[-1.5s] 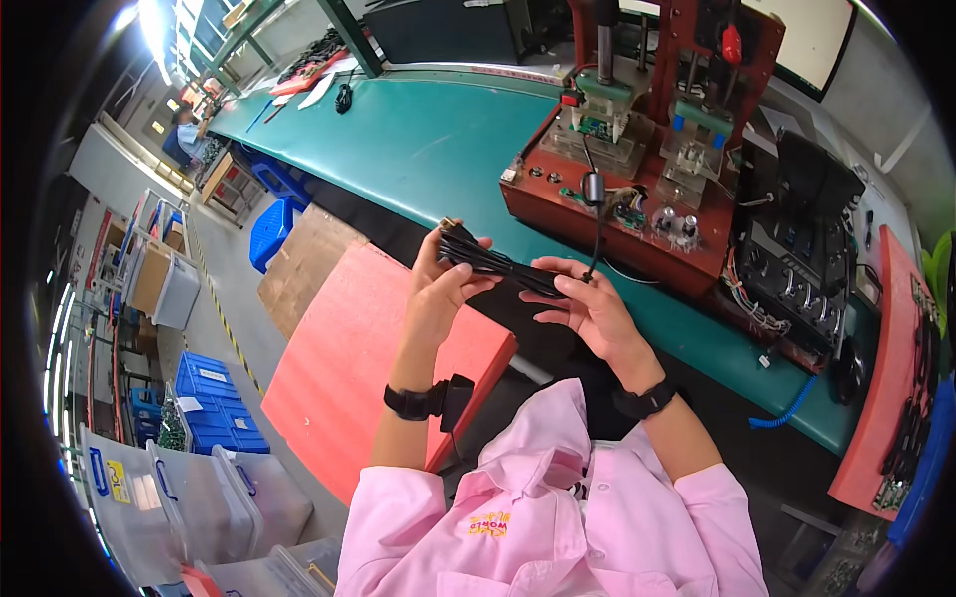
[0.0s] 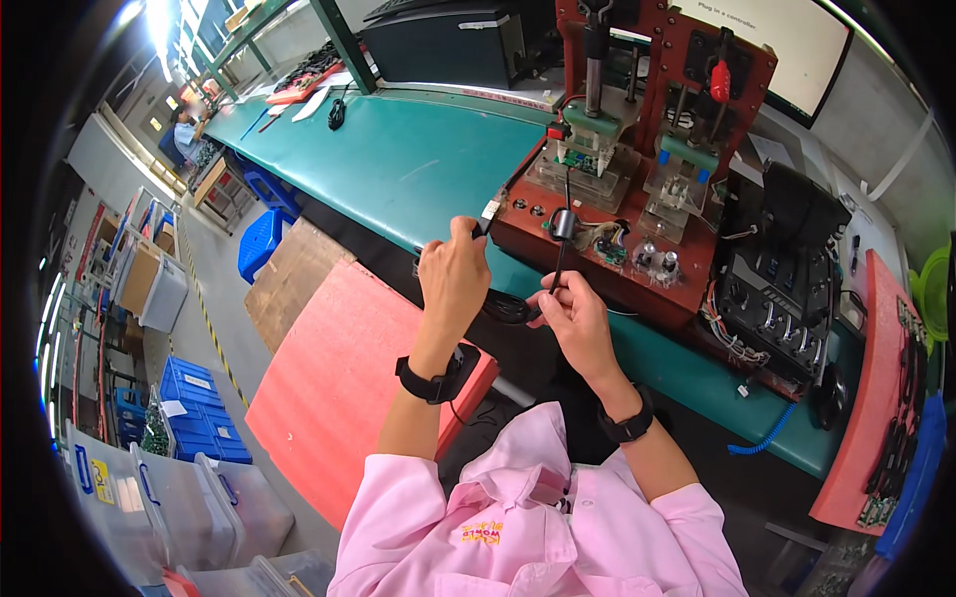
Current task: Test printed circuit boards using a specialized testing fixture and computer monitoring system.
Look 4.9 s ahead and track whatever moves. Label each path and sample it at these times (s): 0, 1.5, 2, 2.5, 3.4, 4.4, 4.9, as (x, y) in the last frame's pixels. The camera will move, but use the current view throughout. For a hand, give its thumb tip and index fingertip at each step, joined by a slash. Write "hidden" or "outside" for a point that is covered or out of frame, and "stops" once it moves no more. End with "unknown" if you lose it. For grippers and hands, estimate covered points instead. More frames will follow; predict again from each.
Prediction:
bundled black USB cable: (502, 306) (475, 285) (470, 281) (429, 264) stops
left hand: (481, 237)/(473, 224) (513, 204)/(523, 188) (487, 197)/(486, 188) (463, 221)/(462, 204) (495, 230)/(518, 195) (524, 241)/(550, 217) (549, 247)/(582, 220)
right hand: (542, 295)/(542, 279) (522, 210)/(527, 209) (509, 195)/(514, 195) (510, 201)/(516, 198) (513, 237)/(522, 219) (554, 279)/(582, 231) (565, 337)/(583, 273)

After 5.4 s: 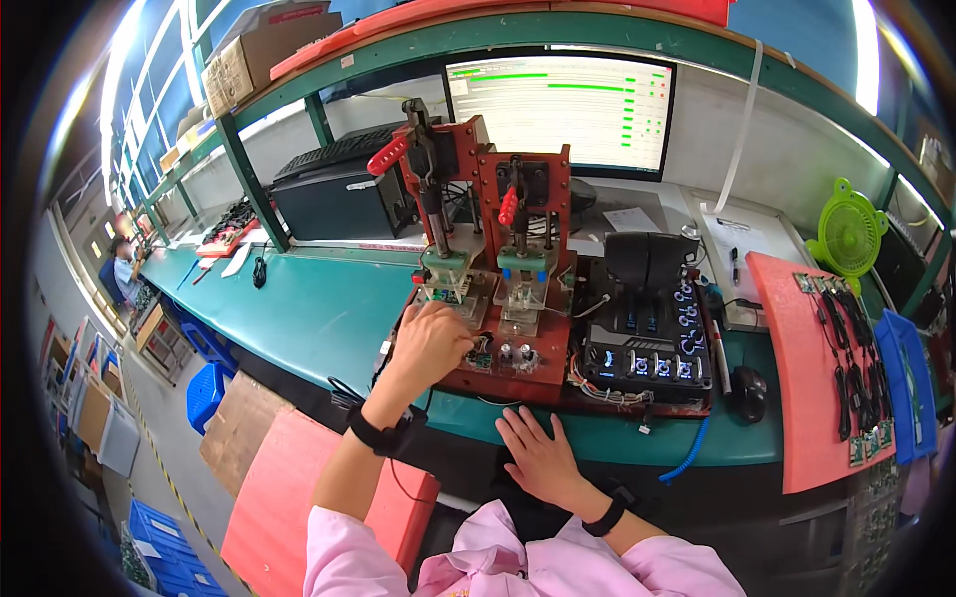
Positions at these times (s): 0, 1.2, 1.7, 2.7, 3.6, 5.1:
left hand: (465, 346)/(462, 341) (462, 360)/(454, 339) (441, 359)/(443, 335) (441, 364)/(457, 331) (468, 379)/(455, 338) (515, 393)/(505, 337)
right hand: (511, 467)/(503, 423) (490, 419)/(501, 367) (482, 414)/(493, 356) (479, 426)/(492, 368) (500, 463)/(500, 455) (501, 463)/(500, 459)

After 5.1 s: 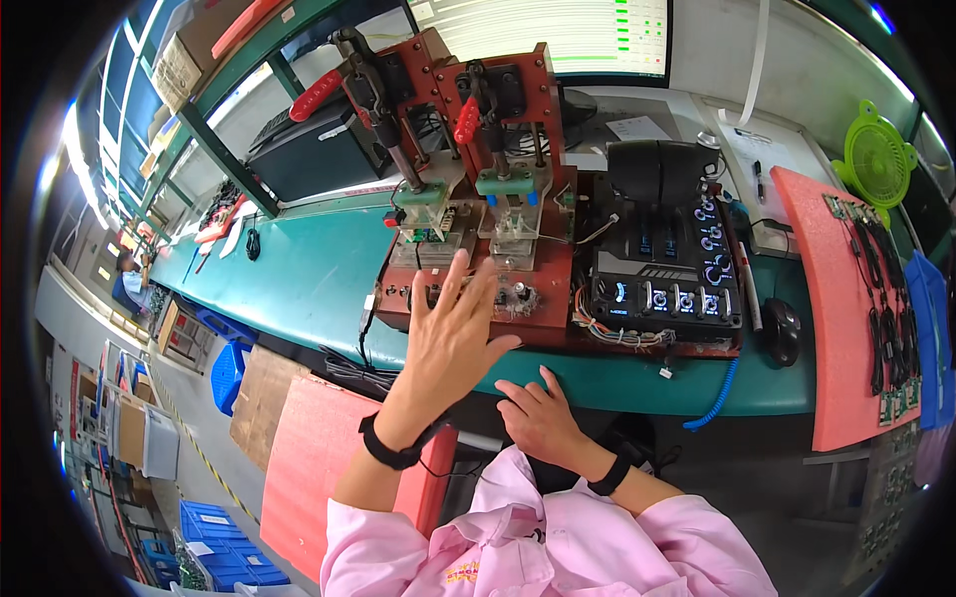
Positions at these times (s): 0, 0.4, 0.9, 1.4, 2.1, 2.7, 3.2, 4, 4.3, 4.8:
left hand: (513, 340)/(495, 276) (516, 334)/(498, 271) (542, 339)/(523, 277) (528, 341)/(524, 287) (521, 280)/(513, 272) (523, 286)/(519, 282) (555, 366)/(548, 368) (565, 366)/(543, 376) stops
right hand: (511, 414)/(509, 410) (512, 416)/(510, 412) (509, 420)/(508, 412) (508, 423)/(508, 414) (587, 383)/(589, 380) (588, 373)/(590, 374) (614, 389)/(619, 389) (634, 292)/(627, 288) (650, 286)/(654, 276) (645, 291)/(644, 266)

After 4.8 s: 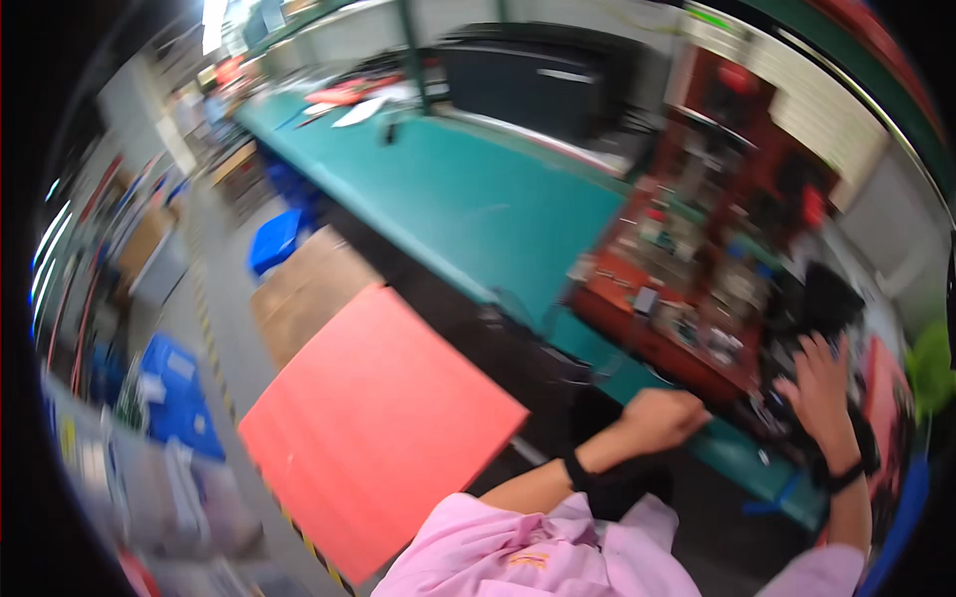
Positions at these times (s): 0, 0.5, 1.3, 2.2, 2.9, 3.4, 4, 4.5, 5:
right hand: (785, 387)/(795, 367) (792, 420)/(798, 405) (809, 430)/(814, 427) (819, 391)/(824, 398) (828, 378)/(834, 384) (827, 390)/(829, 381) (828, 368)/(830, 362) (827, 346)/(827, 341) (836, 330)/(837, 328)

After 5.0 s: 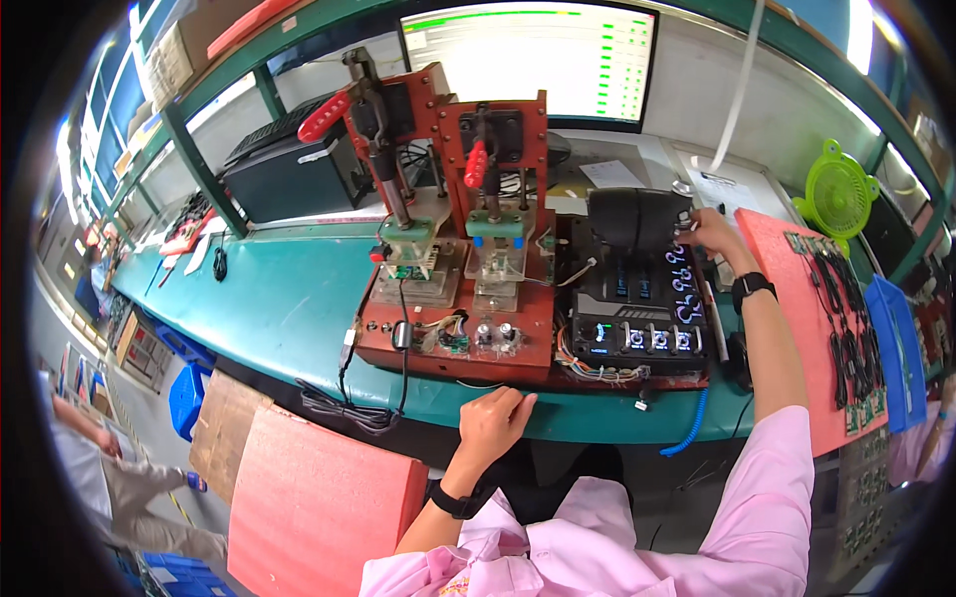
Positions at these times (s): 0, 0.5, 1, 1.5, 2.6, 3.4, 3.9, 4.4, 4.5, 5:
black throttle lever handle: (612, 212) (609, 220) (603, 212) (610, 244) (611, 213) (602, 211) stops
black throttle lever handle: (657, 215) (653, 218) (659, 210) (656, 251) (666, 258) (657, 213) stops
right hand: (682, 235)/(685, 232) (582, 183)/(598, 177) (572, 177)/(592, 178) (574, 233)/(593, 193) (619, 326)/(643, 253) (565, 179)/(587, 186) (564, 173)/(582, 185) (565, 173)/(582, 182) (564, 181)/(581, 189) (570, 181)/(582, 188)

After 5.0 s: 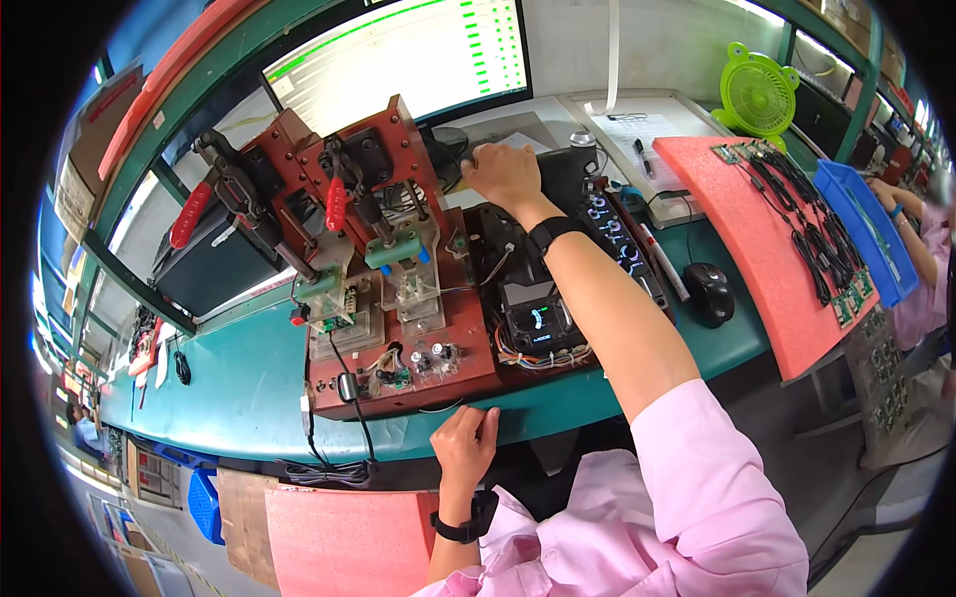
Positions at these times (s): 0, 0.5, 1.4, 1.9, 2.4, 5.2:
left hand: (495, 409)/(482, 426) (485, 409)/(472, 425) (474, 404)/(462, 423) unknown
right hand: (466, 172)/(482, 175) (650, 224)/(650, 206) (684, 298)/(695, 269) (681, 295)/(696, 268) (694, 292)/(702, 270) (709, 299)/(708, 277)

